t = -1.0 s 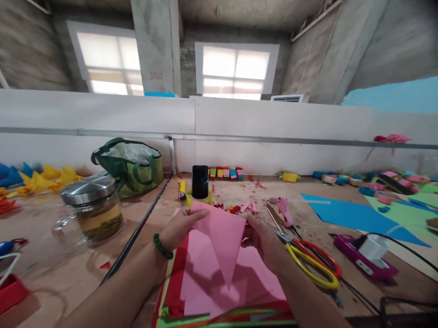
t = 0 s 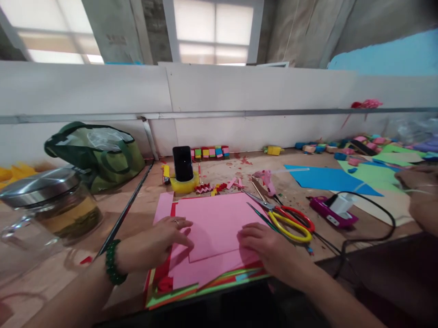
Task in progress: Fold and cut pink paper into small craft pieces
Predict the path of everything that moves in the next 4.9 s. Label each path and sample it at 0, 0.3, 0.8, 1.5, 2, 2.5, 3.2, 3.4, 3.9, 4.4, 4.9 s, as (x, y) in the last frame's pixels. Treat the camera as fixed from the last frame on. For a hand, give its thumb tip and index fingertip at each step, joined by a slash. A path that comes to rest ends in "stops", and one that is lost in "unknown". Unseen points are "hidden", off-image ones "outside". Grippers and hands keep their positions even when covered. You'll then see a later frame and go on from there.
pink paper sheet: (214, 241) (224, 238) (229, 239) (226, 245) (233, 252) (238, 262) (237, 261) (237, 261) (236, 254) (236, 253) (235, 260)
green craft knife: (266, 219) (266, 219) (266, 219) (272, 220) (278, 263) (281, 271) (276, 270) (278, 271) (289, 266) (287, 262) (284, 274)
left hand: (173, 247)/(195, 251) (225, 247)/(228, 223) (231, 254)/(223, 229) (227, 234)/(220, 240) (232, 242)/(230, 238) (240, 258)/(250, 240) (239, 258)/(250, 240) (239, 258)/(250, 240) (242, 272)/(236, 231) (242, 272)/(231, 237) (238, 258)/(245, 236)
right hand: (260, 243)/(240, 247) (291, 221)/(282, 218) (291, 227)/(288, 228) (277, 225)/(276, 228) (288, 269)/(274, 260) (291, 278)/(280, 270) (291, 278)/(282, 273) (293, 278)/(285, 273) (307, 275)/(297, 267) (299, 271)/(291, 260) (292, 280)/(284, 272)

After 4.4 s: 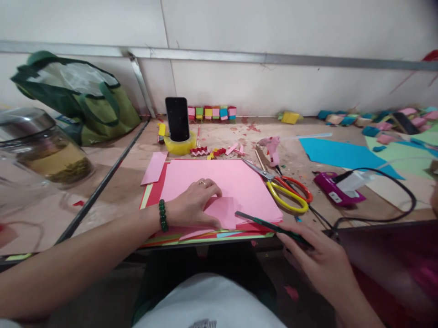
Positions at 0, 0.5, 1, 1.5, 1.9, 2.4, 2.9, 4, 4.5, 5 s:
pink paper sheet: (222, 213) (222, 219) (224, 217) (224, 217) (224, 217) (224, 217) (224, 217) (224, 217) (212, 217) (214, 223)
green craft knife: (272, 227) (266, 236) (260, 239) (256, 240) (249, 238) (255, 236) (246, 238) (239, 244) (273, 220) (270, 220)
left hand: (224, 230)/(220, 199) (223, 218)/(235, 199) unknown
right hand: (283, 236)/(277, 225) (273, 242)/(267, 234) (270, 245)/(265, 239) (264, 245)/(259, 240) (257, 244)/(253, 241) (262, 242)/(258, 235) (254, 242)/(251, 238) (246, 249)/(243, 245) (284, 227)/(283, 222) (279, 228)/(276, 222)

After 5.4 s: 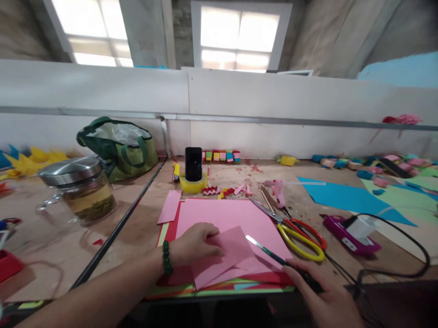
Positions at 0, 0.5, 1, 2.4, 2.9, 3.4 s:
pink paper sheet: (227, 255) (228, 254) (227, 264) stops
small pink paper rectangle: hidden hidden hidden hidden (232, 243) (244, 231)
green craft knife: (281, 261) (266, 284) (254, 280) (251, 296) (284, 259) (282, 249)
left hand: (226, 255)/(212, 247) (229, 258)/(224, 245) (230, 258)/(241, 239) (231, 264)/(241, 240) (226, 271)/(212, 237) (230, 236)/(219, 241)
right hand: (289, 270)/(286, 263) (271, 285)/(265, 280) (261, 279)/(255, 277) (262, 293)/(254, 290) (304, 277)/(295, 262) (293, 258)/(288, 248)

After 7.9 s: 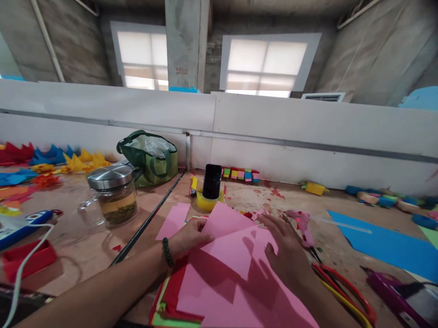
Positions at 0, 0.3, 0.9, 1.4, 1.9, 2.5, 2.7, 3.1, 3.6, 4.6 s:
pink paper sheet: (229, 239) (227, 248) (232, 248) (232, 258) (234, 247) (239, 264) (239, 285) (236, 284) (233, 263) (238, 231)
left hand: (219, 241)/(220, 233) (213, 250)/(219, 230) (214, 248)/(221, 233) (221, 275)/(216, 269) (217, 254)/(211, 243) (220, 278)/(228, 279) (218, 308)/(228, 298) (209, 296)/(223, 298) (209, 269)/(208, 281) (234, 221)/(229, 227)
right hand: (272, 241)/(257, 216) (244, 261)/(233, 261) (248, 251)/(245, 234) (249, 266)/(244, 271) (281, 280)/(263, 276) (268, 282)/(254, 263) (263, 289)/(252, 293) (282, 314)/(254, 304) (250, 262)/(247, 242) (252, 229)/(253, 226)

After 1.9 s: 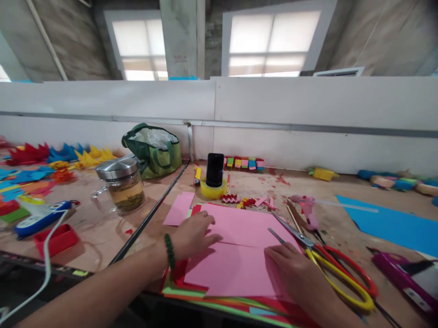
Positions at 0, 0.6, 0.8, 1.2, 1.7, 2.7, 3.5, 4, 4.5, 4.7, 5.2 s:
pink paper sheet: (236, 231) (240, 245) (239, 264) (237, 264) (235, 245) (240, 214) (237, 215) (237, 218) (241, 217) (240, 218) (236, 222)
left hand: (219, 236)/(214, 227) (222, 256)/(229, 257) (220, 281)/(230, 274) (212, 272)/(226, 273) (212, 249)/(211, 259) (233, 204)/(229, 210) (226, 205)/(215, 215) (226, 207)/(214, 217) (224, 204)/(214, 218) (224, 204)/(213, 218) (222, 207)/(209, 216)
right hand: (282, 258)/(265, 255) (267, 259)/(253, 242) (263, 265)/(253, 269) (281, 287)/(255, 279) (252, 243)/(249, 226) (252, 211)/(254, 209) (252, 208)/(257, 199) (255, 208)/(259, 199) (256, 207)/(263, 197) (256, 206)/(263, 196) (252, 211)/(257, 200)

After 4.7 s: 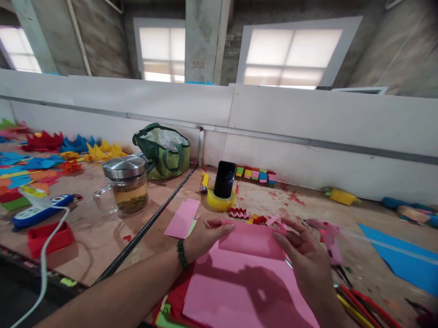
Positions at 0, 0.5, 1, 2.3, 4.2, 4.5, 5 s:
pink paper sheet: (252, 240) (246, 242) (237, 252) (236, 272) (239, 259) stops
left hand: (238, 224)/(222, 237) (233, 226)/(217, 234) (221, 242)/(223, 236) (220, 275)/(238, 278) unknown
right hand: (275, 231)/(282, 219) (268, 235)/(273, 222) (253, 250)/(251, 237) (263, 289)/(260, 301) (229, 185)/(230, 182) (237, 187)/(234, 177) (233, 194)/(223, 184)

